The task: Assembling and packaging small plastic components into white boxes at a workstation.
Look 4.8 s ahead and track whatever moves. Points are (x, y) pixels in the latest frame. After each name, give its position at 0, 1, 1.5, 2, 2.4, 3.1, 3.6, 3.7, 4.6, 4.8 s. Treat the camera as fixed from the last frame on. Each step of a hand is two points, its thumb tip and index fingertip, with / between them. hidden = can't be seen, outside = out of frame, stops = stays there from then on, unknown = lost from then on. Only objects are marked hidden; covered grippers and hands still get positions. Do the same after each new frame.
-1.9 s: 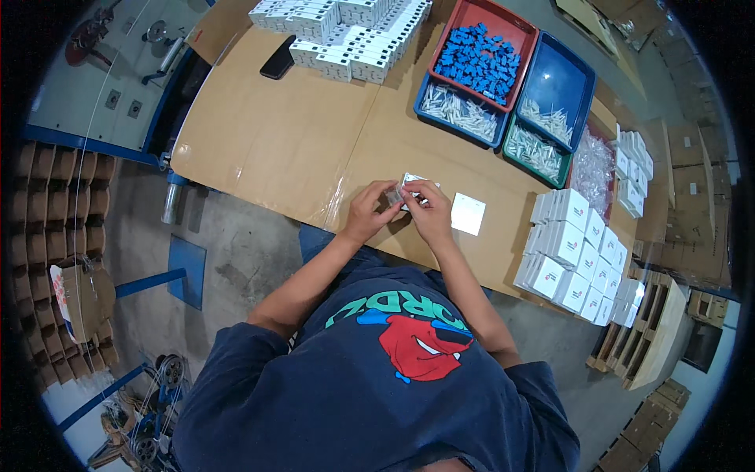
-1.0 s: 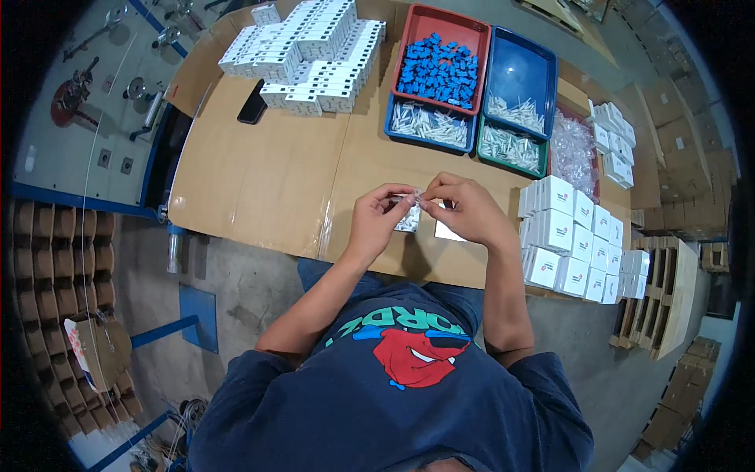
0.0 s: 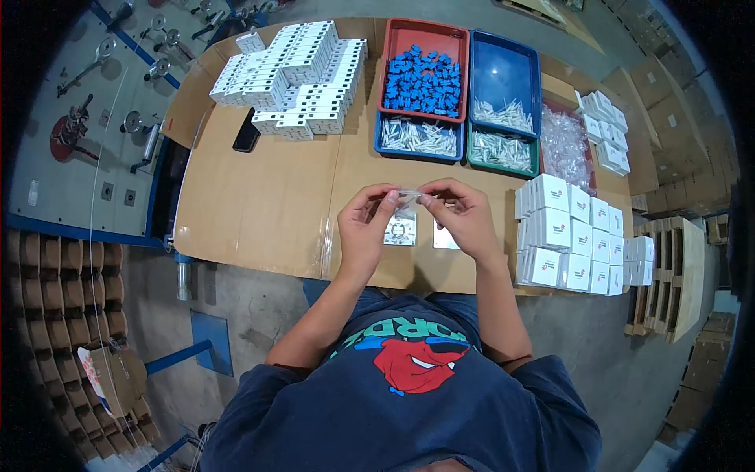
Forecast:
small clear plastic bag of parts: (407, 202) (408, 205) (407, 210) (407, 210) (410, 212) (411, 216) (410, 218) (408, 219) stops
left hand: (393, 194)/(395, 187) (395, 201)/(397, 191) (395, 202)/(398, 194) (399, 204)/(401, 195) (401, 205)/(403, 196) (404, 205)/(404, 199) (403, 207)/(403, 205) (402, 207)/(402, 206) (392, 203)/(398, 202) (382, 196)/(403, 200)
right hand: (423, 201)/(420, 190) (421, 200)/(420, 195) (417, 203)/(417, 198) (417, 203)/(417, 200) (416, 204)/(418, 202) (414, 208)/(416, 207) (414, 209)/(416, 207) (414, 211)/(415, 210) (415, 213)/(412, 211) (417, 210)/(408, 205)

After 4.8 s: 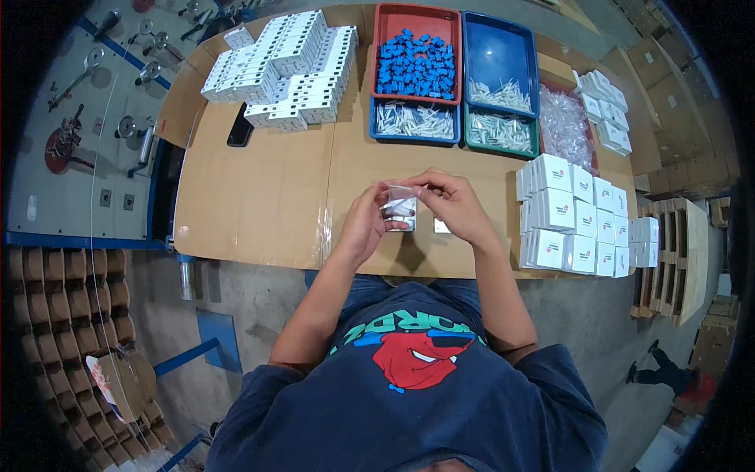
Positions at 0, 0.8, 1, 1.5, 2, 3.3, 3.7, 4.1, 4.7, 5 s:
small clear plastic bag of parts: (401, 201) (401, 206) (397, 210) (397, 216) (399, 217) stops
left hand: (379, 182)/(400, 185) (394, 213)/(394, 197) (391, 216)/(392, 200) (390, 222)/(390, 209) (392, 222)/(388, 211) (391, 219)/(390, 213) (394, 220)/(391, 214) (392, 224)/(390, 217) stops
right hand: (415, 194)/(406, 189) (409, 203)/(410, 198) (408, 210)/(409, 205) (406, 219)/(409, 214) (408, 222)/(408, 219) (405, 222)/(404, 213) (407, 224)/(407, 217) (409, 223)/(410, 219) (412, 228)/(409, 220) (411, 229)/(407, 220)

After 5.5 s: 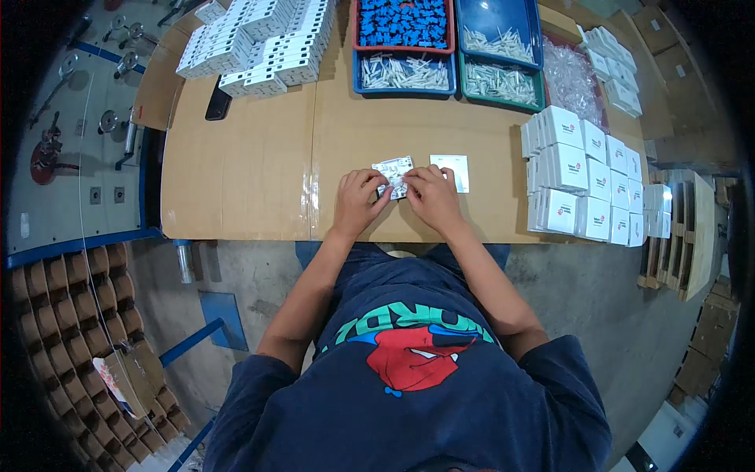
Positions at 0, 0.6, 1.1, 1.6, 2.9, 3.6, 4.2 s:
left hand: (390, 191)/(384, 184) (396, 199)/(385, 188) (397, 198)/(386, 188) (398, 197)/(388, 187) (397, 195)/(388, 184) (402, 200)/(378, 158) (406, 195)/(380, 149)
right hand: (410, 190)/(406, 182) (412, 194)/(403, 185) (414, 193)/(406, 183) (412, 192)/(408, 185) (414, 193)/(410, 181) (418, 191)/(415, 178) (449, 140)/(447, 127)

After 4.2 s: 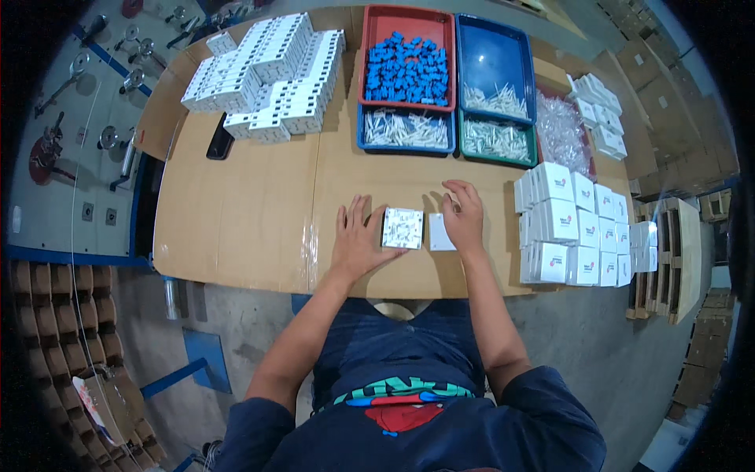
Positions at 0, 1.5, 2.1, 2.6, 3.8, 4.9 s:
small blue plastic connector: hidden hidden (437, 145) (430, 176) (391, 212) (389, 212)
right hand: (448, 198)/(447, 185) (427, 92)/(423, 88) (445, 151)/(439, 141) (441, 183)/(434, 166) (394, 221)/(395, 204) (393, 221)/(393, 206)

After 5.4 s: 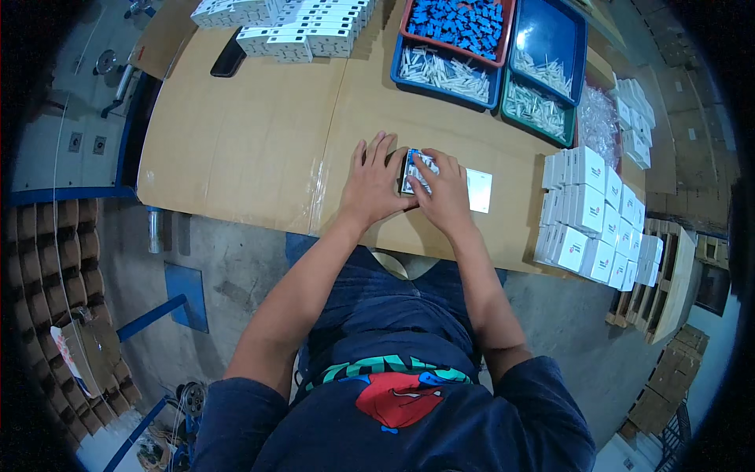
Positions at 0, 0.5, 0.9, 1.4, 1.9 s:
white square plastic lid: (478, 191) (478, 191) (476, 197) (478, 196) (509, 223)
small blue plastic connector: (413, 157) (413, 157) (413, 157) (404, 155) (387, 167)
right hand: (413, 181)/(417, 158) (402, 178)/(414, 153) (457, 186)/(478, 169) (465, 192)/(490, 184) (518, 207)/(504, 178)

